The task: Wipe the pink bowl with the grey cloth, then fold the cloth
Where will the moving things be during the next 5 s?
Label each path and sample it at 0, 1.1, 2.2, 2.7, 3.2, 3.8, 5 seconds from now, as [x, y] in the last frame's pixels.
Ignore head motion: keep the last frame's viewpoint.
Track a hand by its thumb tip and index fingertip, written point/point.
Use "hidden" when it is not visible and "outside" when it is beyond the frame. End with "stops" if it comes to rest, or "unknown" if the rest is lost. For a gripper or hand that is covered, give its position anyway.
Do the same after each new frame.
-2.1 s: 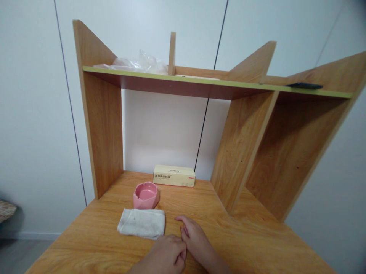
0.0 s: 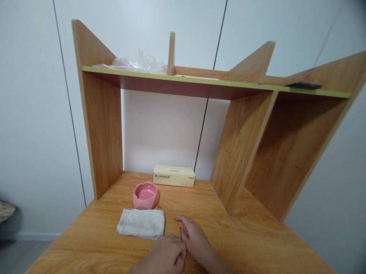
pink bowl: [146, 196] [146, 196] [146, 196] [146, 196] [146, 197] [170, 216] [174, 213]
grey cloth: [141, 223] [141, 223] [157, 225] [193, 210] [192, 209] [191, 210] [190, 213]
left hand: [177, 258]/[184, 265] [177, 258]/[184, 265] [174, 254]/[178, 260] [157, 210]/[162, 206] [143, 195]/[140, 189] [165, 214]/[164, 200] [168, 220]/[168, 195]
right hand: [184, 231]/[175, 222] [185, 231]/[174, 221] [183, 229]/[174, 222] [211, 216]/[205, 205] [197, 211]/[193, 210] [187, 218]/[180, 206] [186, 215]/[182, 216]

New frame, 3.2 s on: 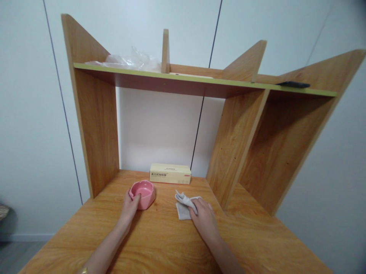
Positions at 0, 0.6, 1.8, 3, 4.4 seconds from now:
pink bowl: [142, 195] [166, 213] [170, 210] stops
grey cloth: [187, 205] [186, 207] [186, 209] [187, 211] [185, 214]
left hand: [139, 193]/[136, 187] [161, 211]/[160, 197] [164, 216]/[164, 192] [172, 220]/[164, 197] [168, 215]/[157, 192]
right hand: [192, 208]/[188, 206] [182, 214]/[175, 203] [181, 211]/[177, 212] [186, 208]/[191, 194] [185, 210]/[190, 192]

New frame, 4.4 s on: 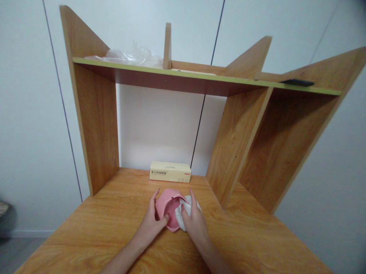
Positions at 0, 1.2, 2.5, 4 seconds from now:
left hand: [168, 213]/[158, 190] [171, 221]/[166, 197] [176, 222]/[162, 193] [171, 225]/[169, 196]

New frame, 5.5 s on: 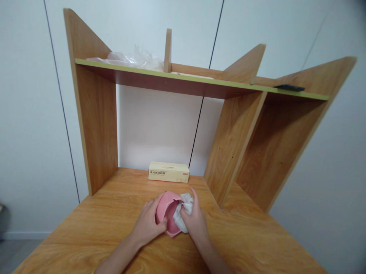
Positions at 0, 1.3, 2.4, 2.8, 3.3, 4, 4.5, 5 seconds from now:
grey cloth: hidden [182, 215] [183, 205] [183, 210] stops
left hand: [166, 219]/[165, 194] [162, 220]/[165, 194] [168, 222]/[168, 194] [169, 216]/[158, 187] [168, 221]/[164, 191] [172, 222]/[163, 191] [165, 226]/[169, 195] [167, 221]/[165, 193]

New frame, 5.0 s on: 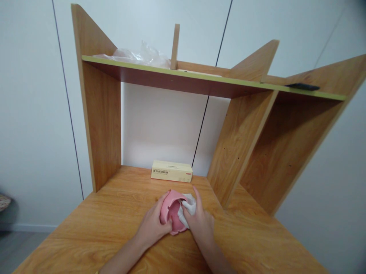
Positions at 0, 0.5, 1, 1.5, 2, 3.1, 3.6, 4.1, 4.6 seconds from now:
pink bowl: [174, 212] [165, 201] [154, 192] [170, 203] [192, 200] [193, 200] stops
grey cloth: [186, 210] [189, 210] [170, 234] [167, 245] [167, 245] [167, 241] [167, 240] [169, 237] [196, 227]
left hand: [170, 221]/[169, 193] [157, 198]/[158, 190] [150, 192]/[150, 192] [163, 203]/[161, 188] [164, 203]/[169, 201] [158, 214]/[162, 199] [160, 209]/[163, 202] [161, 208]/[163, 205] [164, 212]/[165, 213]
right hand: [186, 206]/[194, 190] [195, 200]/[194, 202] [170, 220]/[170, 226] [182, 206]/[184, 195] [203, 204]/[201, 192] [191, 207]/[192, 206] [182, 215]/[180, 219] unknown

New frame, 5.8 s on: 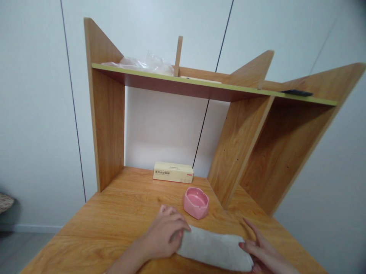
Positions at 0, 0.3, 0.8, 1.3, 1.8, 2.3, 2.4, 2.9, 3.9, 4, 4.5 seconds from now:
grey cloth: [209, 248] [207, 242] [182, 230] [178, 236] [176, 237] [183, 228] [192, 230] [203, 254] [201, 245] [204, 238] [198, 232]
left hand: [178, 235]/[191, 234] [181, 240]/[194, 241] [159, 202]/[162, 205] [161, 212]/[163, 221] [157, 205]/[160, 214] [159, 205]/[162, 210] [160, 205]/[164, 208] [171, 224]/[175, 231] [174, 232]/[182, 225] [174, 234]/[188, 227] [167, 216]/[173, 215]
right hand: [238, 237]/[243, 220] [233, 227]/[238, 203] [165, 224]/[165, 193] [198, 221]/[205, 232] [207, 261]/[190, 242] [199, 225]/[199, 229] [208, 219]/[211, 232] [214, 238]/[218, 242] [215, 236]/[222, 241] [217, 231]/[224, 237] [203, 218]/[198, 214]

